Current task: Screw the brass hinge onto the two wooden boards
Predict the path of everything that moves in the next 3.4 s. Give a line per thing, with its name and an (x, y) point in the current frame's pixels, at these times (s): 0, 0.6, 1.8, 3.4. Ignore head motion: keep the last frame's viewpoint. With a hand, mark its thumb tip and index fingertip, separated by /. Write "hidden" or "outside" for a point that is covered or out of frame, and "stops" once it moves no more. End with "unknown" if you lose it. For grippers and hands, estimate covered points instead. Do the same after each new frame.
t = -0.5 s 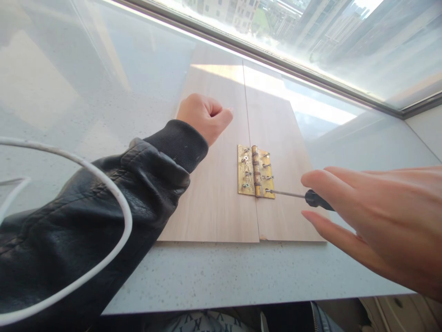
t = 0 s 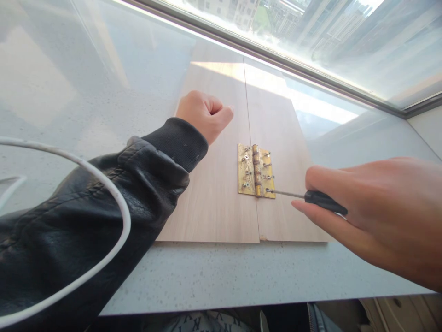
black-handled screwdriver: (312, 197) (313, 198) (313, 197) (323, 197)
right hand: (303, 206)/(339, 211) (337, 209)/(320, 210) (304, 198)/(321, 207) (352, 173)/(346, 208)

